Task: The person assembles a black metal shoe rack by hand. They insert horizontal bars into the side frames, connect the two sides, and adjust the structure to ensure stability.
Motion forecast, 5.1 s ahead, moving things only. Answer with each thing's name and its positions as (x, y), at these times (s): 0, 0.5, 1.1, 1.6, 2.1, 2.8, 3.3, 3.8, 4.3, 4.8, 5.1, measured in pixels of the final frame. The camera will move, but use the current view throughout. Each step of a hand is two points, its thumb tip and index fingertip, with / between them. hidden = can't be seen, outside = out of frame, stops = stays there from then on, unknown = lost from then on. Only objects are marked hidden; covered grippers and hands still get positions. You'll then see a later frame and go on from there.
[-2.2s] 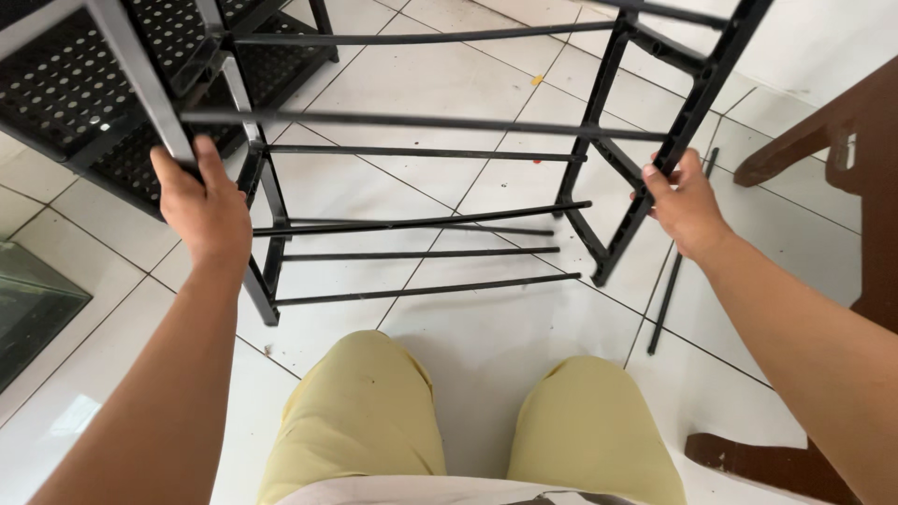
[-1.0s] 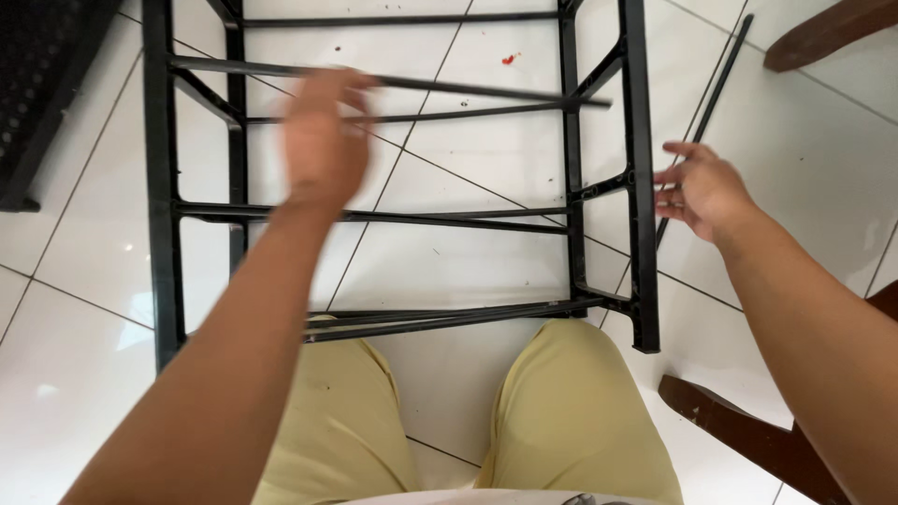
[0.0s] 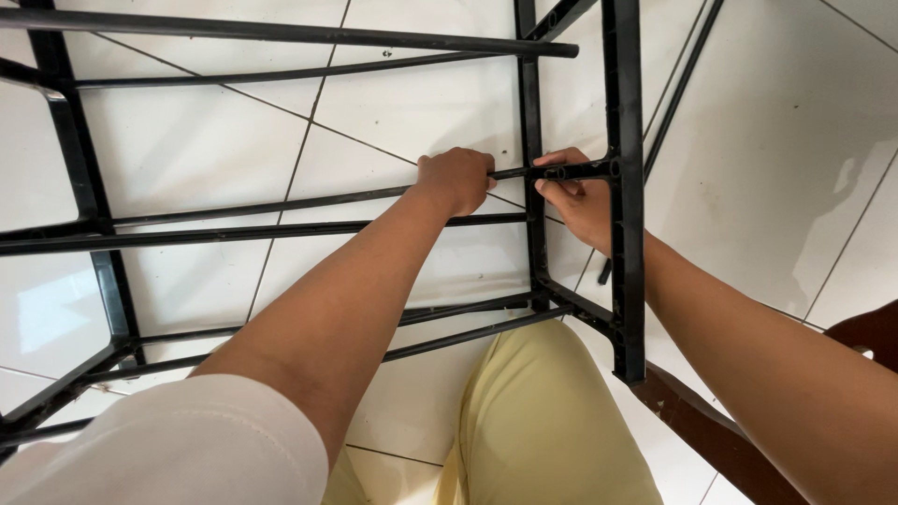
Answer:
black metal shoe rack frame with horizontal bars: (316, 70) (320, 73) (310, 65) (300, 93) (281, 105) (275, 108) (269, 111) (282, 92) (297, 95) (297, 84) (284, 72)
left hand: (490, 181)/(484, 181) (495, 182)/(488, 189) (495, 175)/(491, 178) (515, 148)/(510, 144) (463, 91)/(465, 43) (457, 65)/(447, 55) (443, 42)/(443, 11) (484, 299)/(465, 291) (496, 295)/(477, 299) (480, 299)/(471, 255) (503, 196)/(490, 176)
right hand: (538, 183)/(536, 171) (537, 183)/(546, 168) (554, 200)/(542, 170) (607, 92)/(587, 98) (561, 71)/(565, 40) (585, 123)/(579, 43) (617, 85)/(587, 64) (574, 281)/(564, 247) (553, 286)/(565, 262) (580, 281)/(562, 244) (559, 204)/(572, 153)

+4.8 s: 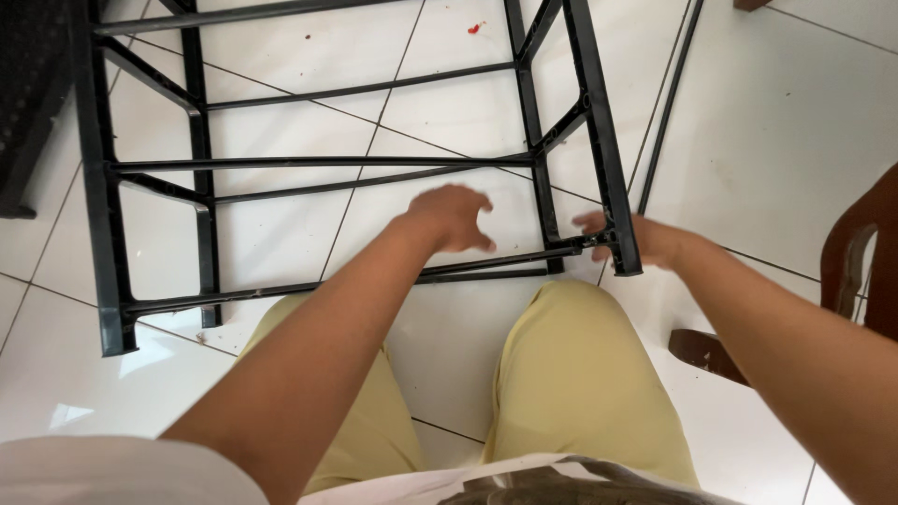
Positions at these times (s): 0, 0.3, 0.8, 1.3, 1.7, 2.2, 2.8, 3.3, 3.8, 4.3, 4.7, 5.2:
black metal shoe rack frame with horizontal bars: (351, 77) (342, 66) (349, 67) (346, 60) (345, 59) (345, 58) (361, 62) (339, 76) (333, 74) stops
left hand: (495, 246)/(487, 214) (512, 158)/(502, 146) (518, 141)/(508, 150) (518, 137)/(514, 140) (517, 140)/(509, 143) (516, 138)/(511, 145) (516, 181)/(504, 191) (540, 236)/(538, 232) (562, 236)/(572, 229) (554, 237)/(584, 215) (516, 159)/(509, 143) (524, 123)/(505, 146)
right hand: (588, 240)/(572, 215) (562, 166)/(573, 131) (553, 140)/(540, 127) (533, 144)/(534, 131) (537, 140)/(534, 126) (536, 143)/(533, 127) (617, 129)/(584, 150) (586, 192)/(575, 195) (598, 182)/(574, 185) (605, 162)/(573, 175) (596, 134)/(582, 142) (583, 115)/(575, 81)

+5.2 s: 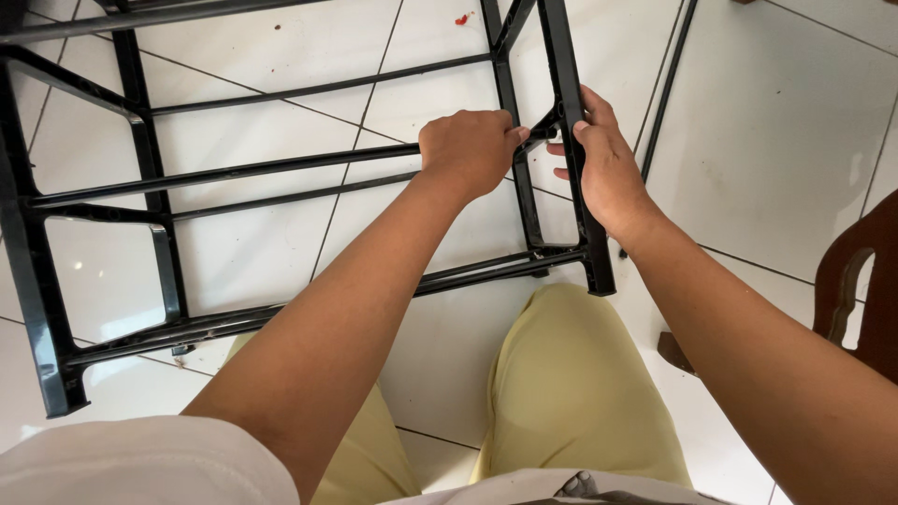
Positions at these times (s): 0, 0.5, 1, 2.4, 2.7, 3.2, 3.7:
black metal shoe rack frame with horizontal bars: (309, 70) (299, 64) (303, 66) (281, 73) (322, 93) (345, 17) outside
left hand: (522, 132)/(500, 154) (505, 144)/(479, 158) (508, 159)/(506, 151) (460, 120)/(458, 69) (42, 136)/outside (41, 115)/(4, 144) outside
right hand: (586, 126)/(577, 88) (567, 132)/(552, 102) (564, 132)/(548, 116) (537, 94)/(539, 84) (561, 78)/(553, 62) (629, 35)/outside outside

